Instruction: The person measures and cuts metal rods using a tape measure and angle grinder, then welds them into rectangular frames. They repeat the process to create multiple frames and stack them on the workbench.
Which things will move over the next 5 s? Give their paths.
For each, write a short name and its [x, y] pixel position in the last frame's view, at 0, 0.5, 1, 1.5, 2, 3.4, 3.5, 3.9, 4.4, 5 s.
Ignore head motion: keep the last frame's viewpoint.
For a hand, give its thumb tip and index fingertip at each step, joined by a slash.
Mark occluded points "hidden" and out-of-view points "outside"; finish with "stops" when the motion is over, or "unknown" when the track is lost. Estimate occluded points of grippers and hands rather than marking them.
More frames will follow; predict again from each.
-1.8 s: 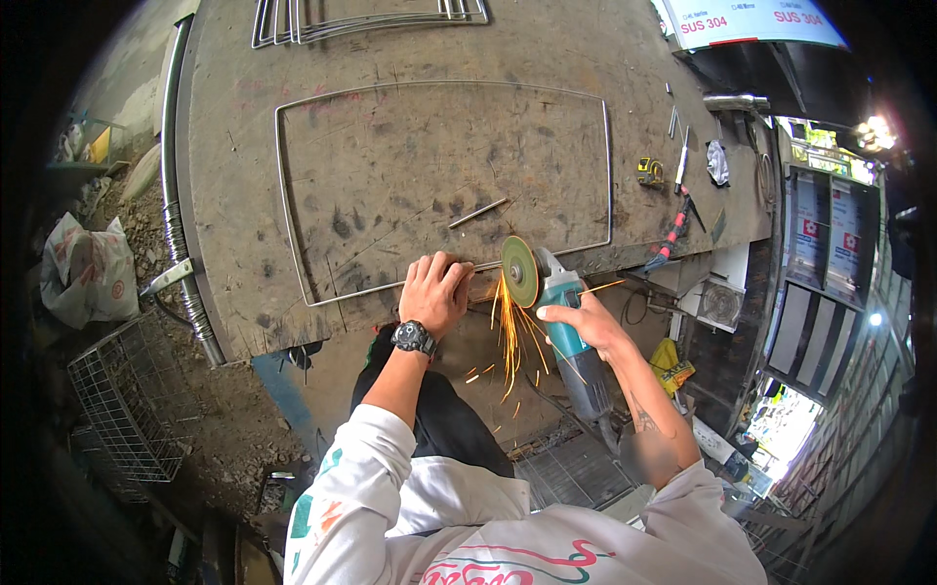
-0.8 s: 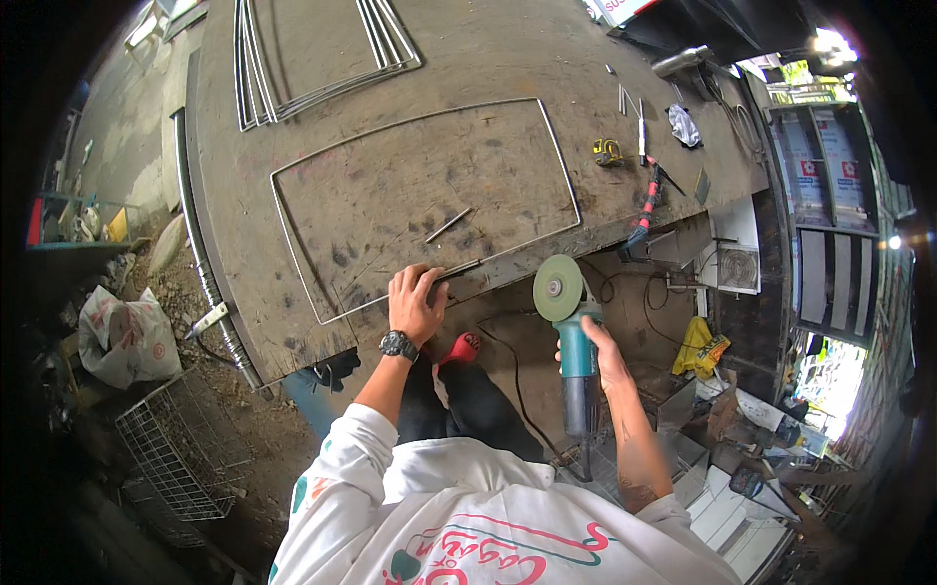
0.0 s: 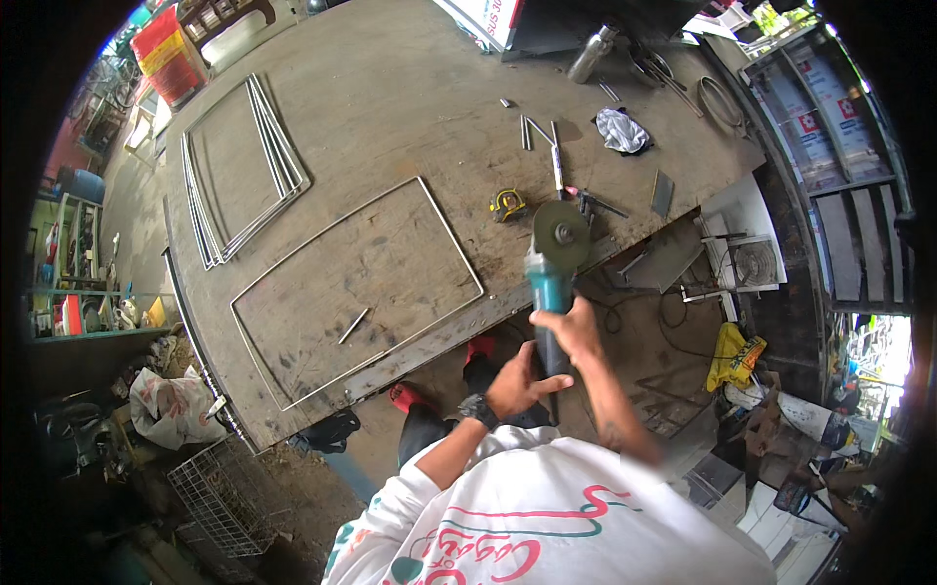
teal angle grinder: [552, 285] [638, 181] [628, 185] stops
short metal rod offcut: [372, 360] [372, 360] [371, 371] [348, 329] hidden hidden hidden hidden hidden hidden
left hand: [561, 383]/[536, 344] [367, 382]/[362, 378] [375, 383]/[369, 375] [380, 307]/[375, 309] [431, 347]/[427, 353] [400, 384]/[372, 361] [398, 384]/[371, 362] [382, 378]/[369, 363] [361, 374]/[362, 366] [369, 375]/[371, 363]
right hand: [535, 313]/[547, 297] [634, 195]/[642, 187] [631, 201]/[645, 186] [663, 219]/[665, 218] [553, 316]/[556, 321] [425, 339]/[429, 334] [426, 338]/[430, 335] [426, 339]/[432, 336] [416, 344]/[420, 341] [424, 338]/[430, 335]

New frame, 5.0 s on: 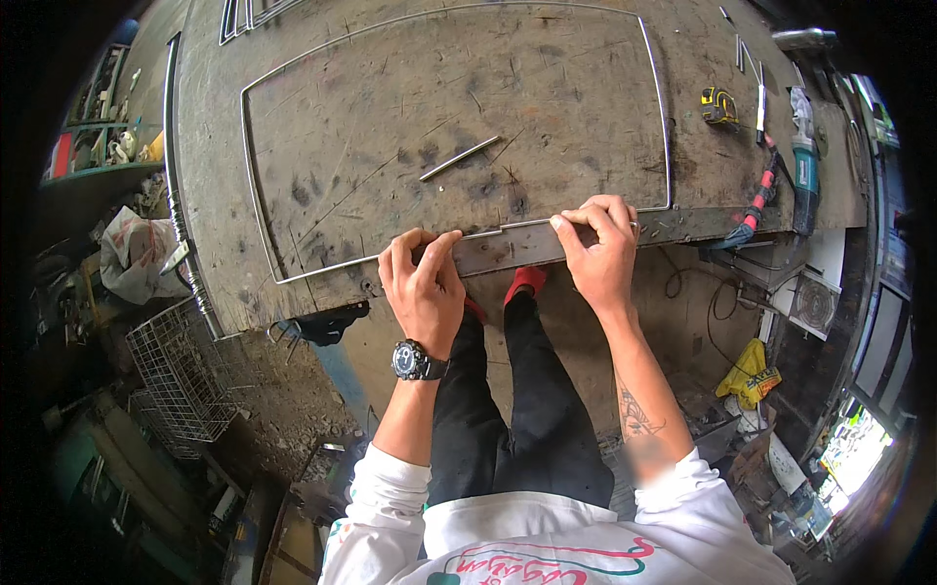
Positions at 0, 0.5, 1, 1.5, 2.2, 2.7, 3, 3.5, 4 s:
left hand: [443, 252]/[457, 234] [440, 245]/[453, 232] [435, 246]/[450, 232] [444, 248]/[455, 233] [528, 277]/[523, 225] [554, 280]/[528, 226] unknown
right hand: [557, 221]/[569, 220] [561, 216]/[571, 215] [562, 217]/[573, 218] [560, 220]/[571, 221] [546, 220]/[569, 224] [572, 237]/[569, 222] [750, 210]/[776, 217] [755, 205]/[757, 210] [780, 189]/[791, 172]

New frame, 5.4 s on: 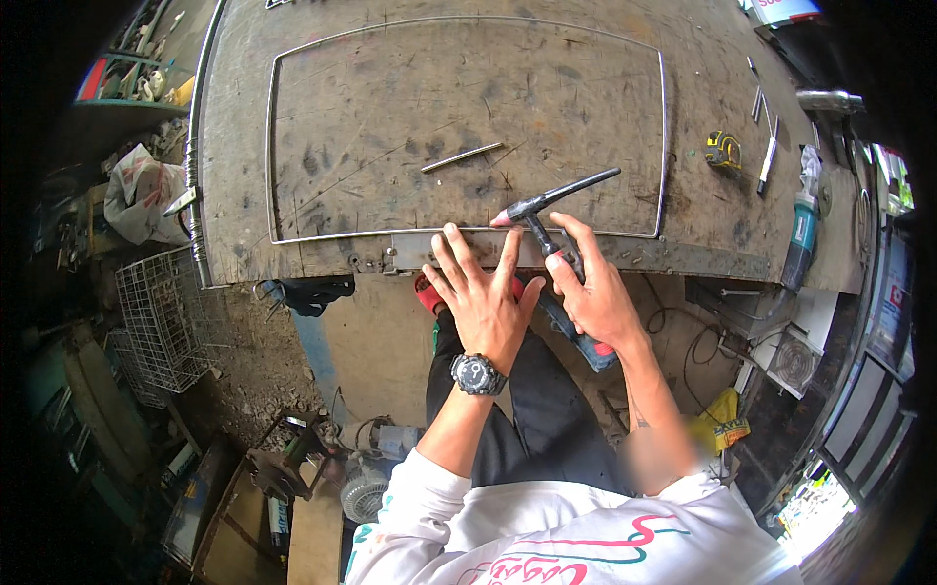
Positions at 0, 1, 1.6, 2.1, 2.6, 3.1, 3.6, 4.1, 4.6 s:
right hand: [555, 262]/[558, 222] [553, 262]/[558, 223] [556, 265]/[563, 226] [558, 266]/[564, 230] [551, 275]/[561, 234] [554, 279]/[569, 239] [542, 281]/[560, 240] unknown

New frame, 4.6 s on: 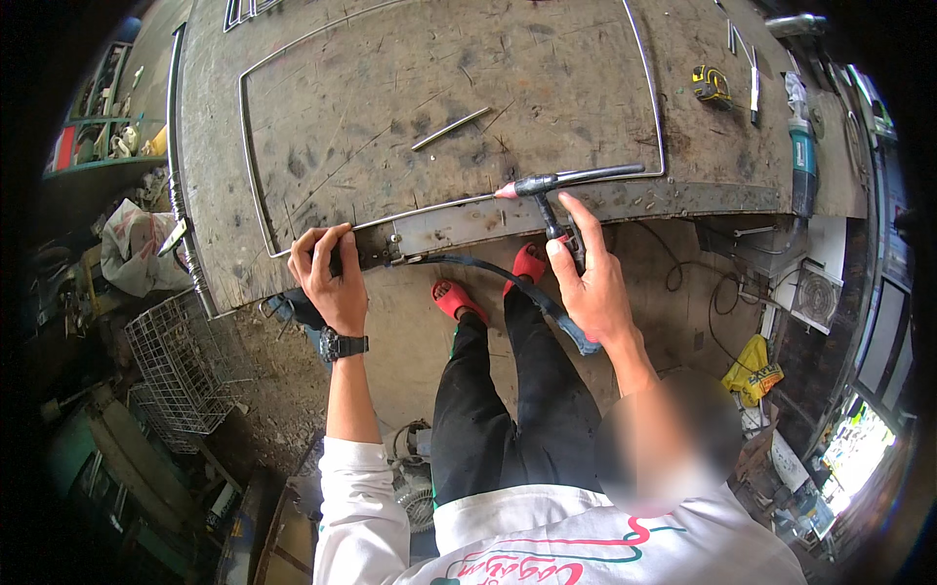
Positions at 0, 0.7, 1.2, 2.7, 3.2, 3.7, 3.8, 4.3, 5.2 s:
rectangular metal rod frame: [452, 99] [451, 98] [454, 99] [419, 58] outside outside outside outside hidden
red and black welding torch: [553, 230] [554, 232] [551, 234] [702, 162] [766, 203] stops
left hand: [347, 236]/[342, 228] [347, 237]/[343, 228] [348, 237]/[342, 228] [79, 210]/[84, 225] unknown
right hand: [557, 245]/[567, 198] [557, 249]/[571, 199] [549, 253]/[563, 205] [691, 163]/[706, 165] unknown

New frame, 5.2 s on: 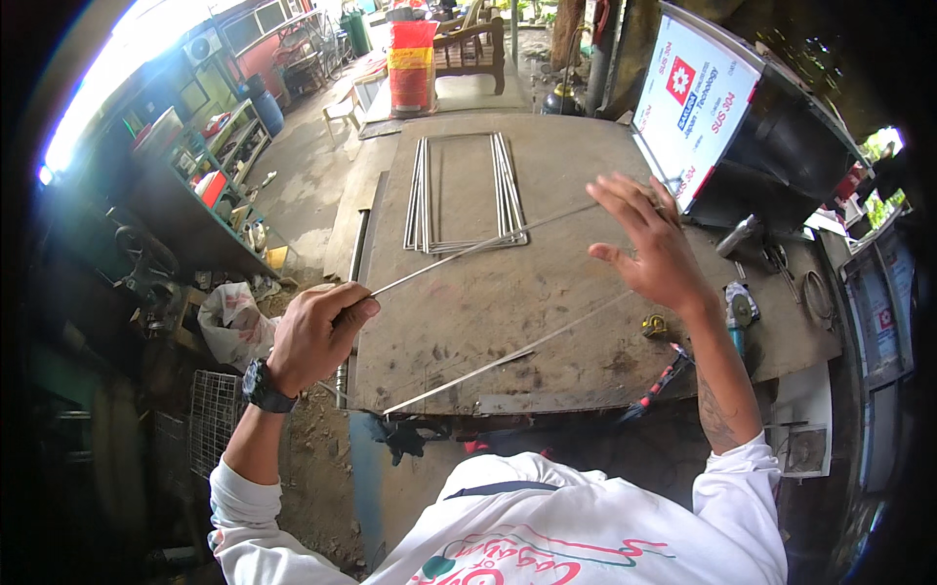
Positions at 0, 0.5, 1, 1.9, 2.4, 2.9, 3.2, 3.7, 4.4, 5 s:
rectangular metal rod frame: [498, 300] [484, 354] [513, 319] [493, 273] [494, 302] [516, 337] stops
left hand: [370, 309]/[364, 312] [384, 348]/[375, 342] [393, 253]/[385, 252] [300, 219]/[319, 211] [308, 241]/[321, 242] [395, 382]/[395, 377] [424, 398]/[423, 394] [407, 424]/[391, 404] [434, 400]/[429, 393] [432, 391]/[420, 393]
right hand: [599, 241]/[602, 196] [599, 328]/[620, 325] [630, 265]/[636, 272] [680, 212]/[665, 203] [672, 224]/[659, 220] [639, 367]/[635, 361] [612, 385]/[612, 386] [618, 417]/[623, 398] [586, 393]/[594, 388] [588, 391]/[604, 391]

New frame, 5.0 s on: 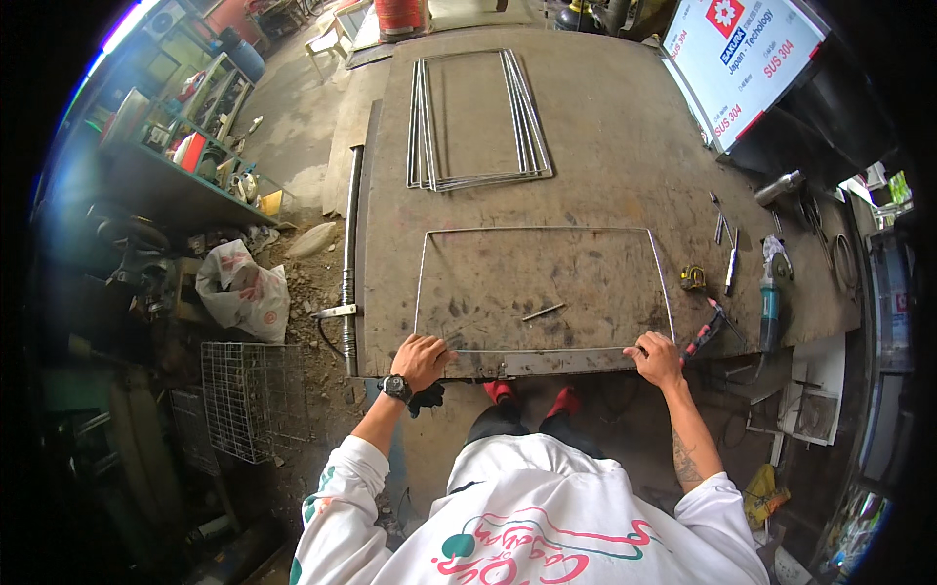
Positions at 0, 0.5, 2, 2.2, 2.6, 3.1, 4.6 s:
red and black welding torch: [704, 332] [704, 332] [704, 332] [704, 332] [704, 332] [704, 332] [673, 343]
left hand: [453, 353]/[440, 355] [454, 353]/[442, 358] [465, 360]/[444, 360] [481, 362]/[452, 363] [483, 355]/[455, 362] [479, 347]/[466, 342] [435, 353]/[414, 339]
right hand: [624, 350]/[641, 351] [628, 348]/[639, 354] [599, 359]/[619, 353] [592, 363]/[618, 360] [594, 351]/[619, 356] [584, 344]/[598, 336] [682, 336]/[693, 319]

